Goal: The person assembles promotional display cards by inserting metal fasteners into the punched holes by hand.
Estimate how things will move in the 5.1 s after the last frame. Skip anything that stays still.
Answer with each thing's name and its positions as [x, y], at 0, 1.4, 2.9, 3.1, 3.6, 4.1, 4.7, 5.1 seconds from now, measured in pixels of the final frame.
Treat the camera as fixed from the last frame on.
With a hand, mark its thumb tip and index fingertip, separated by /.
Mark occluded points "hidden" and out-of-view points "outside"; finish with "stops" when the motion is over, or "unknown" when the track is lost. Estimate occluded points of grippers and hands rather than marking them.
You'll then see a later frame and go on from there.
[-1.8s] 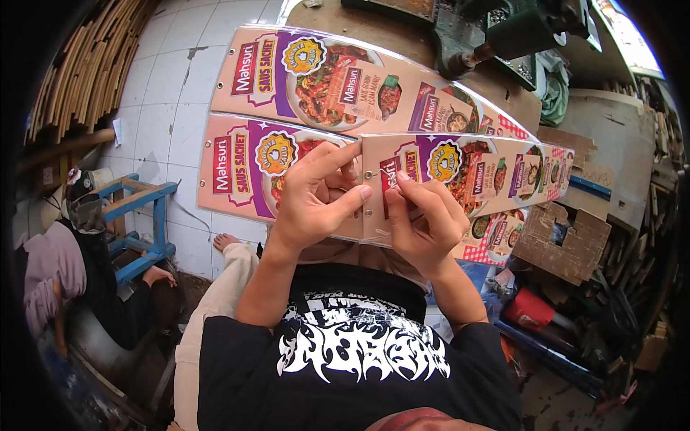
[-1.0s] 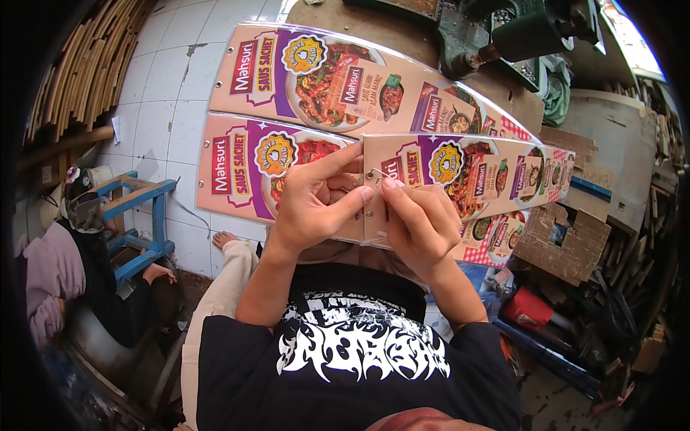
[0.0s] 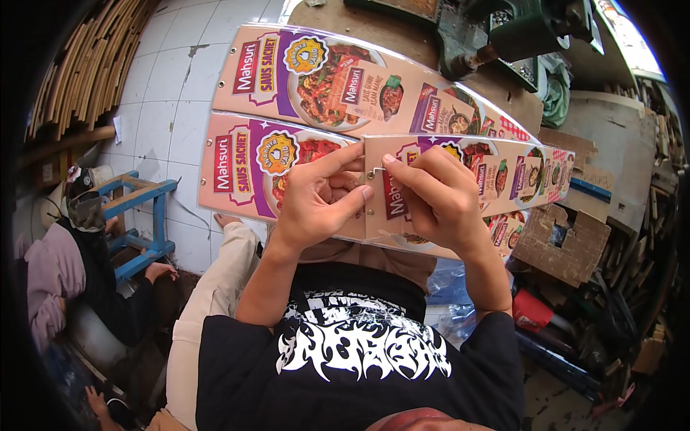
small bent metal wire fastener: [378, 169] [378, 172] [374, 185] [377, 174] [378, 176] [387, 181] [378, 173] [378, 171]
right hand: [409, 190]/[389, 163] [400, 204]/[388, 179] [396, 199]/[385, 182] [400, 204]/[389, 182] [391, 200]/[388, 182] [400, 194]/[399, 178] [402, 197]/[386, 176] [403, 199]/[391, 177]

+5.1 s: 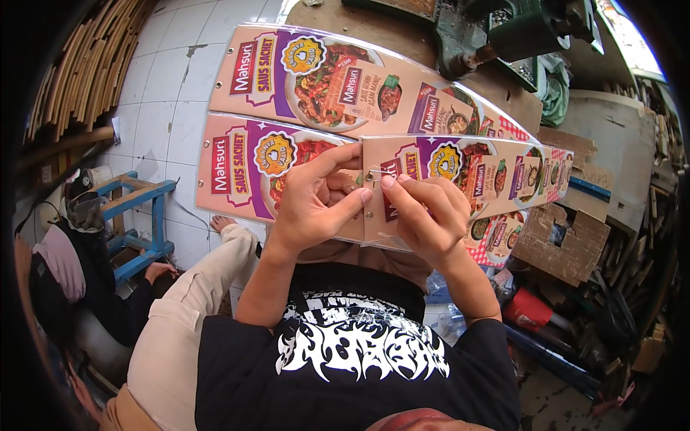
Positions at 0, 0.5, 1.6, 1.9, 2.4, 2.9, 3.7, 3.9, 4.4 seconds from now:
Mahsuri sauce display card: [474, 175] [475, 176] [480, 175] [477, 176] [473, 177] [482, 179] [492, 177] [485, 178] [474, 179]
small bent metal wire fastener: [376, 172] [378, 174] [373, 177] [376, 172] [375, 192] [374, 171] [377, 170] [378, 169] [376, 175]
right hand: [401, 201]/[389, 179] [400, 204]/[389, 181] [397, 198]/[386, 180] [403, 193]/[390, 176] [375, 196]/[384, 187] [403, 189]/[393, 169] [396, 177]/[386, 164] [406, 188]/[396, 168] [385, 194]/[391, 177]

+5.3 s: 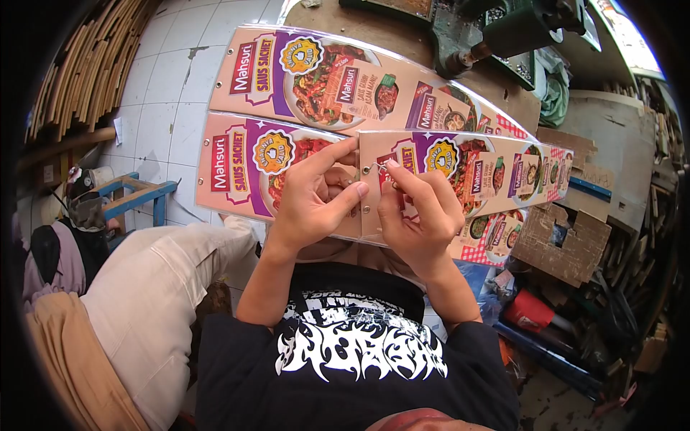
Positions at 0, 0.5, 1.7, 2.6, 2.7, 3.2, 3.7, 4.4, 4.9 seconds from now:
Mahsuri sauce display card: [471, 172] [472, 172] [474, 175] [488, 183] [487, 182] [462, 179] [409, 112] [417, 113] [412, 105]
small bent metal wire fastener: [378, 168] [373, 166] [410, 177] [404, 141] [399, 104] [524, 177] hidden hidden hidden
left hand: [363, 187]/[359, 138] [363, 188]/[361, 138] [345, 185]/[356, 139] [367, 188]/[359, 142] [366, 188]/[359, 144] [343, 170]/[333, 127] [242, 52]/[230, 25] [249, 95]/[242, 58] [250, 98]/[238, 55]
right hand: [395, 182]/[393, 165] [387, 185]/[383, 163] [409, 188]/[417, 167] [411, 160]/[408, 135] [414, 116]/[400, 99] [535, 189]/[534, 164] [561, 240]/[564, 232] [551, 215]/[552, 207] [552, 214]/[554, 207]

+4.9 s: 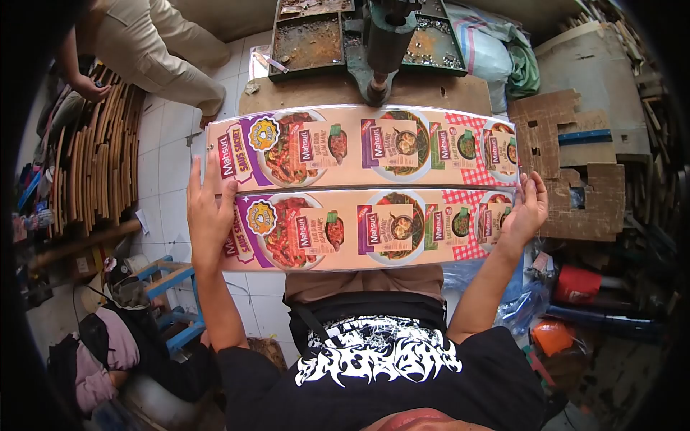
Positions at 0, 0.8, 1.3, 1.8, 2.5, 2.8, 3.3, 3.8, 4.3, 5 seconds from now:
Mahsuri sauce display card: [351, 230] [351, 230] [351, 230] [354, 232] [358, 234] [365, 237] [381, 220] [415, 167] stops
small bent metal wire fastener: hidden hidden hidden hidden hidden hidden hidden hidden [359, 195] [316, 205]
left hand: [231, 182]/[212, 154] [212, 226]/[205, 218] [210, 228]/[205, 219] [219, 232]/[212, 220] [225, 233]/[212, 222] [214, 241]/[198, 225] [227, 240]/[217, 213] [303, 217]/[287, 191] [316, 224]/[304, 191] [318, 224]/[313, 193]
right hand: [532, 181]/[533, 173] [521, 210]/[521, 202] [525, 212]/[527, 204] [518, 217]/[520, 210] [538, 226]/[540, 219] [542, 227]/[545, 220] [561, 207]/[564, 201] [431, 199]/[443, 179] [367, 209]/[355, 185] [335, 216]/[319, 196]

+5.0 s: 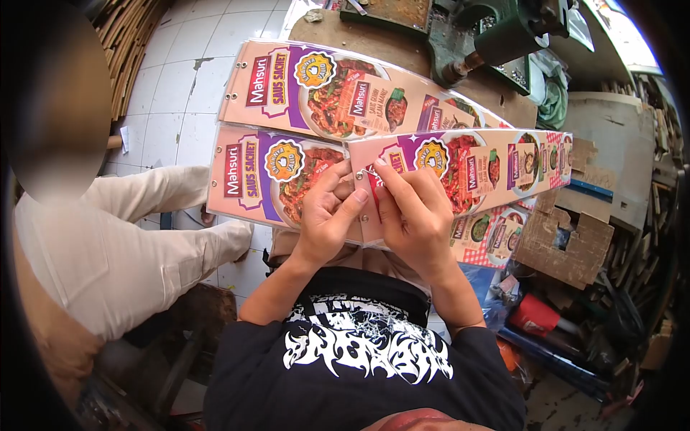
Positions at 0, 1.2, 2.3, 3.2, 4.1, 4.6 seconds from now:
small bent metal wire fastener: [371, 171] [362, 183] [373, 180] [388, 180] [423, 173] [470, 181]
left hand: [361, 193]/[360, 156] [361, 196]/[360, 160] [364, 194]/[363, 181] [363, 195]/[359, 183] [352, 213]/[342, 219] [390, 255]/[369, 251]
right hand: [386, 191]/[382, 164] [378, 199]/[372, 175] [386, 196]/[385, 177] [391, 198]/[394, 173] [416, 192]/[424, 164] [463, 195]/[474, 168]

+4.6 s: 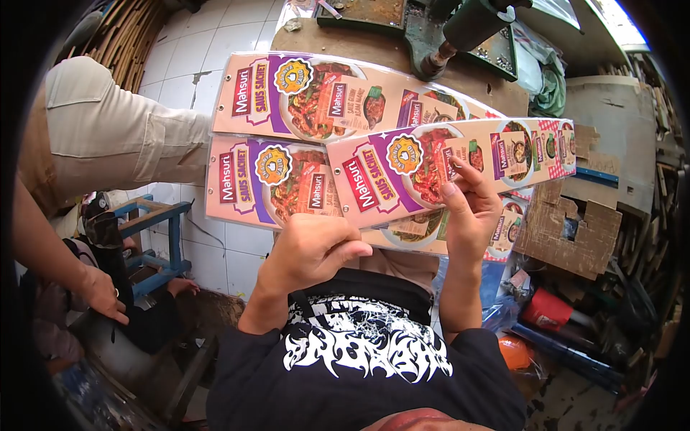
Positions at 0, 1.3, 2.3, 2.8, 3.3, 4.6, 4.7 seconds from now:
Mahsuri sauce display card: [464, 157] [464, 157] [474, 167] [457, 125] [451, 120] stops
small bent metal wire fastener: [451, 170] [434, 184] [454, 205] [432, 198] [361, 195] [349, 189] [348, 189]
left hand: [370, 250]/[350, 246] [318, 177]/[306, 144] [356, 216]/[342, 156] [342, 198]/[315, 143] [329, 182]/[346, 162] [345, 199]/[338, 154] [345, 198]/[331, 152]
right hand: [444, 185]/[454, 158] [432, 194]/[437, 168] [454, 224]/[461, 190] [435, 211]/[449, 179] [374, 206]/[370, 188] [364, 200]/[360, 183] [362, 200]/[359, 185]

